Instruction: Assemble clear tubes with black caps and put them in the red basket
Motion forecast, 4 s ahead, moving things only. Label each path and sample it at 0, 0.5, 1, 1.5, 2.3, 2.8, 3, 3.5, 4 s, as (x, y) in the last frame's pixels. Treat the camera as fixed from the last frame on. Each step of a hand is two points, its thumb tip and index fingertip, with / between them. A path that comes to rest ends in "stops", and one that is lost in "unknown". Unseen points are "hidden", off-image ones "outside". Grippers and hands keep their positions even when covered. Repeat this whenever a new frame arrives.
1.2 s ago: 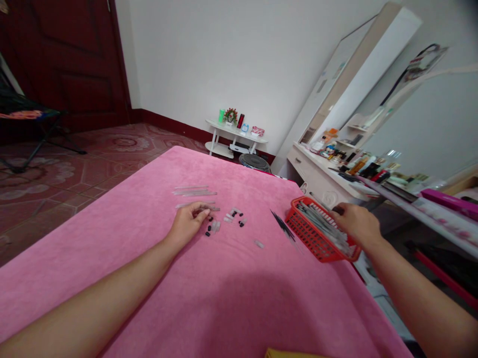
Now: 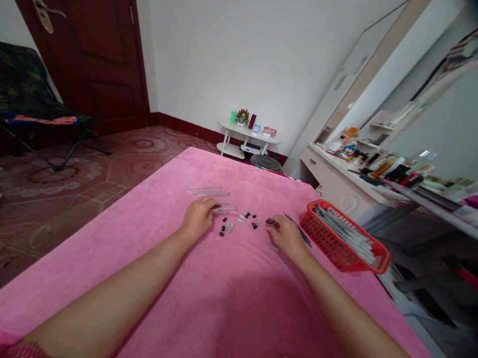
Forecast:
clear pen tube: (220, 209) (224, 211) (225, 213) (225, 216) (223, 204) (233, 214) (232, 215) (228, 211) (232, 212)
thin black pen refill: hidden (292, 225) (279, 218) (259, 226) hidden hidden hidden hidden hidden
left hand: (216, 209)/(222, 208) (221, 210)/(229, 208) (223, 213)/(231, 211) (224, 216)/(232, 216) (223, 209)/(226, 206) (230, 217)/(233, 215) (230, 218)/(234, 217) (228, 215)/(228, 211) (230, 216)/(230, 211)
right hand: (272, 228)/(267, 223) (296, 234)/(299, 234) (290, 229)/(287, 229) (278, 231)/(273, 232) (262, 228)/(262, 228) (259, 228)/(257, 224) stops

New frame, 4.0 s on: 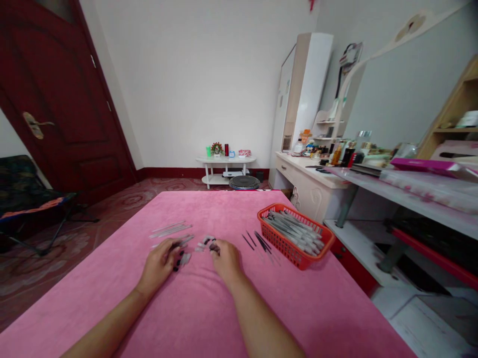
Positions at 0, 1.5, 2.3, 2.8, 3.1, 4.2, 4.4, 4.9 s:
clear pen tube: (179, 244) (185, 249) (188, 252) (188, 253) (187, 253) (169, 238) stops
small black cap: hidden hidden hidden hidden (203, 250) (181, 226) (176, 222) (166, 223)
left hand: (179, 249)/(183, 243) (181, 251)/(188, 248) (182, 255)/(190, 251) (183, 255)/(190, 252) (182, 255)/(190, 252) (169, 243)/(173, 236) (165, 242)/(169, 234) (170, 241)/(171, 236)
right hand: (214, 253)/(209, 248) (203, 247)/(199, 244) (203, 244)/(204, 251) (203, 249)/(203, 252) (202, 247)/(204, 255) (220, 245)/(220, 248) (222, 260)/(225, 258) (208, 259)/(208, 256)

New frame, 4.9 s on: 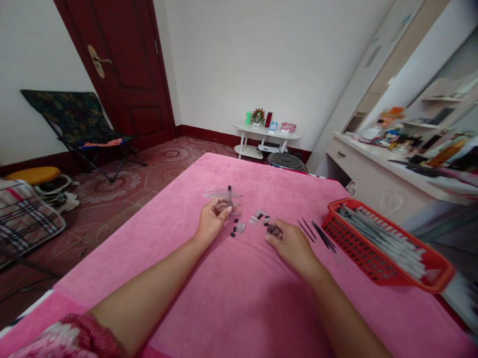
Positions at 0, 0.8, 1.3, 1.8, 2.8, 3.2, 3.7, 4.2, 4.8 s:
clear pen tube: (230, 202) (297, 216) (291, 214) (285, 216) (280, 222) (278, 226) (280, 223) (278, 224) (265, 219)
small black cap: (229, 188) (314, 202) (314, 202) (313, 212) (306, 208) (307, 217) (308, 214) (307, 217) hidden
small clear pen tip: hidden (257, 245) (252, 223) (247, 218) (254, 234) (248, 231) (252, 231) (250, 230) hidden
left hand: (234, 208)/(232, 203) (261, 249)/(265, 246) (256, 228)/(254, 223) (244, 216)/(242, 218) (259, 234)/(254, 241) (255, 233)/(250, 238) (260, 231)/(251, 246) (257, 230)/(252, 240) (243, 213)/(240, 224)
right hand: (268, 237)/(267, 234) (298, 208)/(294, 213) (292, 209)/(287, 211) (284, 214)/(283, 214) (280, 217)/(279, 221) (281, 222)/(279, 224) stops

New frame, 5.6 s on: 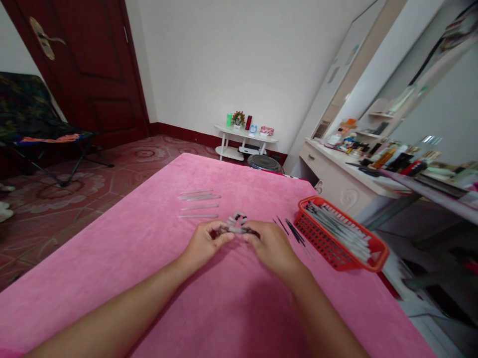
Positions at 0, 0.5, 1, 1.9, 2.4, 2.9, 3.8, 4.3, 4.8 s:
clear pen tube: (238, 231) (340, 199) hidden hidden hidden hidden hidden hidden hidden
clear pen tube: (199, 217) hidden hidden (203, 215) (207, 218) (215, 221) (223, 231) (199, 203) (200, 206)
thin black pen refill: hidden hidden hidden hidden (283, 226) (243, 226) (244, 232) hidden hidden
small black cap: hidden (208, 237) (208, 237) (208, 237) (208, 237) (208, 237) (208, 237) (208, 237) (207, 247)
left hand: (233, 232)/(230, 235) (209, 210)/(210, 212) (210, 211)/(210, 212) (205, 216)/(213, 213) (211, 219)/(221, 215) (217, 223)/(225, 222) (221, 229)/(232, 229) (200, 206)/(205, 201) (203, 209)/(209, 204)
right hand: (249, 233)/(244, 234) (335, 199)/(338, 196) unknown

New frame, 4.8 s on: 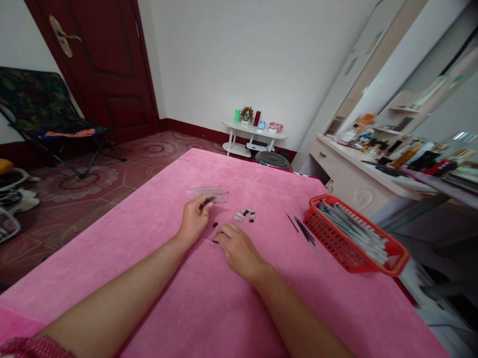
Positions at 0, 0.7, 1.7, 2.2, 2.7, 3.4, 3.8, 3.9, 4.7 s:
clear pen tube: (209, 200) (219, 213) (228, 223) stops
small black cap: (216, 241) (242, 236) stops
left hand: (212, 203)/(218, 198) (222, 213)/(230, 210) (225, 225)/(241, 223) (223, 227)/(242, 224) (226, 227)/(242, 223) (226, 227)/(242, 224) (228, 226)/(242, 224) stops
right hand: (223, 242)/(214, 244) (251, 224)/(247, 218) (249, 228)/(246, 224) (249, 224)/(247, 235) (247, 226)/(245, 229) (248, 225)/(247, 232) stops

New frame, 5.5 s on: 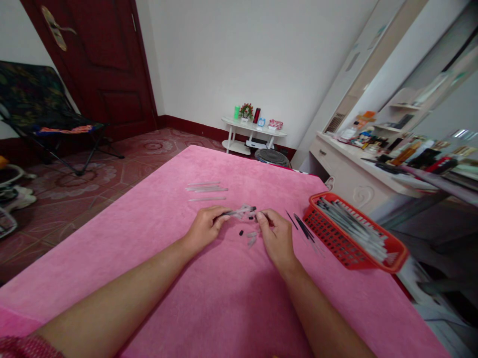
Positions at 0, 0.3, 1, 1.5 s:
clear pen tube: (235, 212) (227, 198) (218, 200) (219, 201)
small black cap: (253, 209) (236, 185) (212, 182) (213, 183)
left hand: (229, 216)/(235, 214) (225, 207)/(229, 209) (227, 206)/(224, 204) (227, 207)/(224, 206)
right hand: (259, 214)/(254, 219) (244, 234)/(238, 230) (245, 236)/(242, 233) (254, 226)/(250, 222)

